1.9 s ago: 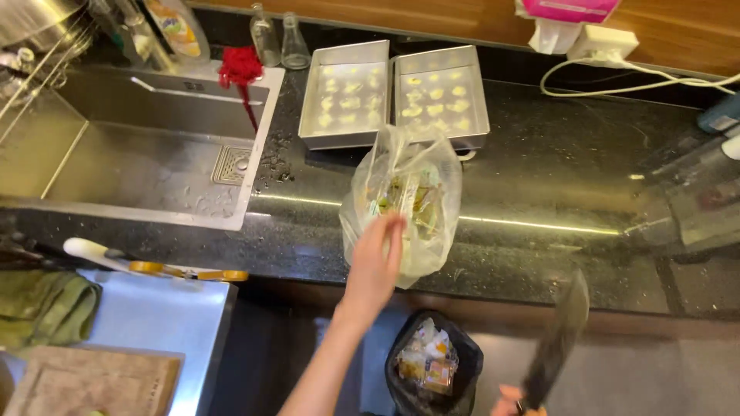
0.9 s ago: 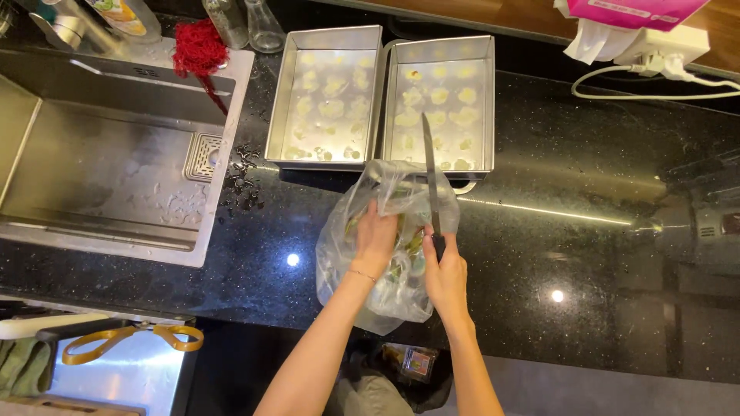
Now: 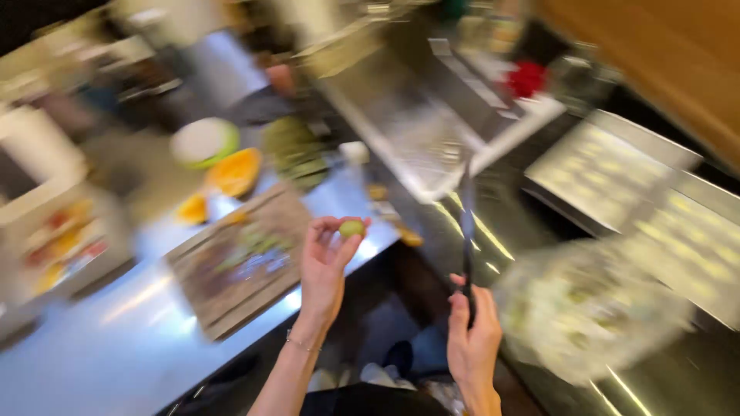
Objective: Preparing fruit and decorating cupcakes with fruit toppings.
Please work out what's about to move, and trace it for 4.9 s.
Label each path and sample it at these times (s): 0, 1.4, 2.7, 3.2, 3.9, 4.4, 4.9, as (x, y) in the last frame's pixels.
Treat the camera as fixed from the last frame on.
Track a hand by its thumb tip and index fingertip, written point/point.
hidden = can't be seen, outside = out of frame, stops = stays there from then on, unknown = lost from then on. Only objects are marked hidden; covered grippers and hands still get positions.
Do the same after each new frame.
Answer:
kitchen knife with black handle: (468, 237) (161, 330) (151, 339) (156, 341) (456, 393) (286, 354) (256, 220)
green grape, cut to a half: (351, 229) (185, 298) (177, 280) (155, 283) stops
left hand: (359, 244)/(344, 220) (206, 301)/(193, 289) (187, 285)/(188, 274) (203, 292)/(200, 280) (395, 409)/(406, 398) outside/(368, 392) outside/(105, 415)
right hand: (458, 301)/(453, 283) (270, 336)/(291, 337) (274, 336)/(288, 319) (270, 345)/(287, 326) outside (362, 323)/(373, 295) (333, 216)/(334, 191)

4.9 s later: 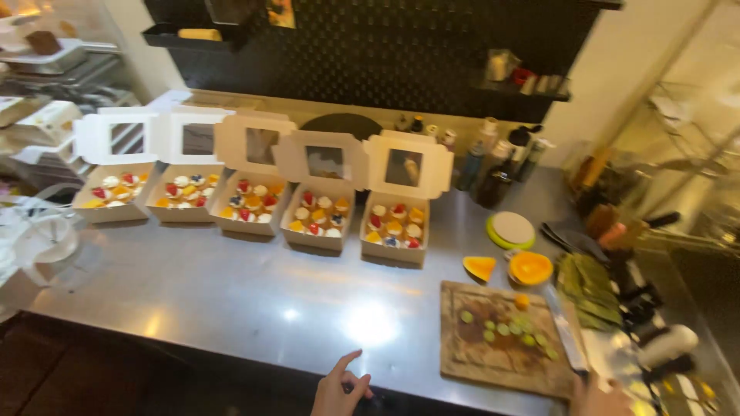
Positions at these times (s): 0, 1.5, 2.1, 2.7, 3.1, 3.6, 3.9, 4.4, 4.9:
kitchen knife with black handle: (570, 337) (619, 348) stops
translucent measuring cup with spoon: (44, 245) hidden (495, 251) (502, 240) stops
fan brush with brown handle: hidden (226, 243) (509, 272) (529, 253) (586, 251) (567, 248) (551, 229) (517, 210) (518, 212)
green grape, cut to a half: (467, 317) (467, 317) (467, 317) (467, 317) (507, 317) (487, 267) (468, 250) (455, 235) (445, 219)
right hand: (575, 379)/(596, 363) (357, 308)/(356, 302) (510, 271)/(511, 265) (529, 245)/(524, 250) (603, 246)/(581, 251) (585, 239)/(561, 254) (564, 223)/(543, 237) (527, 197)/(512, 211) (534, 204)/(519, 217)

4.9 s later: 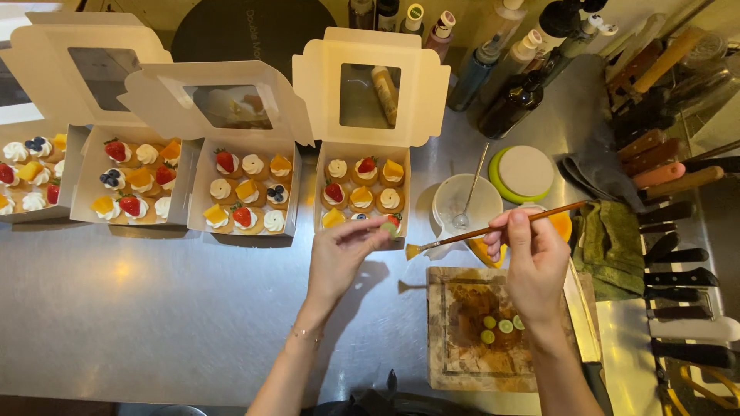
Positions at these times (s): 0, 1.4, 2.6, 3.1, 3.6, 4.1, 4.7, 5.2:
fan brush with brown handle: (497, 228) (713, 367) (584, 315) (601, 297) (613, 294) outside outside (576, 312)
green grape, cut to a half: (388, 229) (392, 200) stops
green grape half: (488, 336) hidden (462, 283) (387, 196) stops
green grape half: (489, 322) (489, 322) (489, 322) (489, 322) (489, 322) (489, 322) (475, 302) (461, 281)
left hand: (392, 236)/(385, 217) (500, 343)/(496, 321) (463, 293)/(456, 271) (385, 204)/(388, 197) (384, 201)/(389, 199) (506, 307)/(508, 295) (502, 320)/(500, 304) (460, 288)/(456, 273)
right hand: (522, 210)/(496, 224) (737, 367)/(691, 350) (604, 306)/(572, 308) (617, 290)/(595, 289) (629, 289)/(604, 287) outside outside/(708, 363) (605, 302)/(562, 305)

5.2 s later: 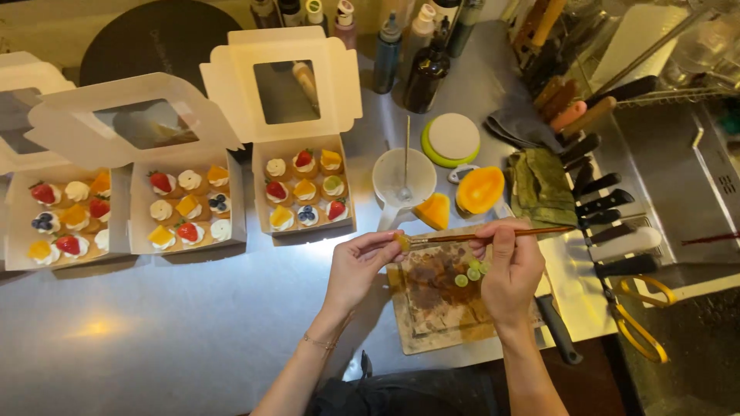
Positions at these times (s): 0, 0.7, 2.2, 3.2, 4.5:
fan brush with brown handle: (488, 236) (451, 199) (429, 181) (549, 265) (508, 202)
green grape half: (400, 240) (271, 162) (281, 170) stops
green grape half: (460, 280) hidden hidden (453, 267) (268, 166)
left hand: (400, 246)/(397, 235) (270, 163)/(272, 157) (402, 267)/(405, 268) (451, 272)/(444, 258) (264, 167)/(265, 165)
right hand: (511, 221)/(482, 236) (466, 192)/(451, 197) (425, 178)/(425, 186) (587, 256)/(549, 266) (526, 194)/(510, 199)

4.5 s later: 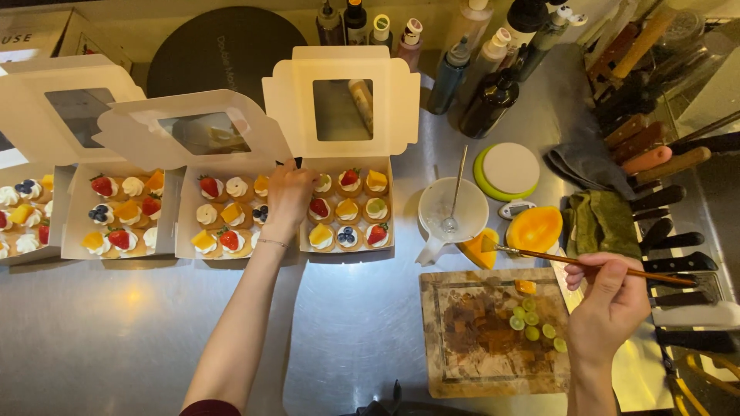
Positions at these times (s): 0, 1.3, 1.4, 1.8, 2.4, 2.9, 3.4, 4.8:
fan brush with brown handle: (590, 265) outside outside (680, 410) (355, 337) (339, 297) (394, 323) outside
green grape half: (318, 179) (335, 185) stops
green grape half: hidden hidden hidden (518, 351) (255, 347) (199, 218) (256, 184) (258, 194)
left hand: (315, 181)/(315, 177) (551, 325)/(559, 322) (553, 326)/(561, 324) (509, 351)/(513, 336) (253, 358)/(261, 329) (211, 225)/(215, 210) (251, 182)/(258, 176) (531, 317)/(528, 306)
right hand: (614, 260)/(591, 261) outside outside outside/(699, 415) (378, 331)/(361, 332) (356, 296)/(343, 293) (413, 327)/(399, 321) outside

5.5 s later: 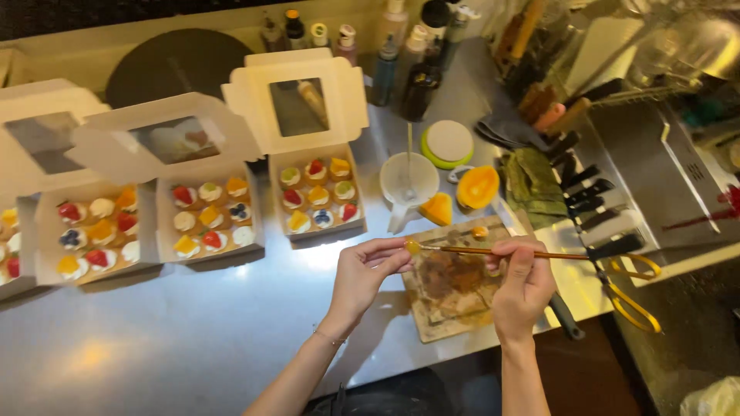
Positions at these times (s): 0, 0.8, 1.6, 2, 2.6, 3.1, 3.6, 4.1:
fan brush with brown handle: (499, 252) (323, 213) (440, 202) (444, 190) (625, 263) (649, 307) (575, 265) (294, 213)
green grape half: (410, 247) (183, 197) (205, 189) (215, 189) stops
green grape half: (522, 274) (522, 274) (522, 274) (522, 274) (522, 274) (494, 260) (457, 243) (233, 250)
left hand: (406, 255)/(407, 243) (187, 207)/(185, 195) (199, 192)/(200, 187) (273, 213)/(276, 207) (494, 254)/(501, 248) (515, 276)/(524, 275) (453, 253)/(453, 236) (229, 262)/(227, 240)
right hand: (527, 247)/(500, 252) (331, 202)/(320, 210) (456, 199)/(440, 201) (442, 183)/(441, 191) (664, 268)/(627, 261) (690, 320)/(655, 308) (623, 269)/(592, 266) (311, 191)/(300, 213)

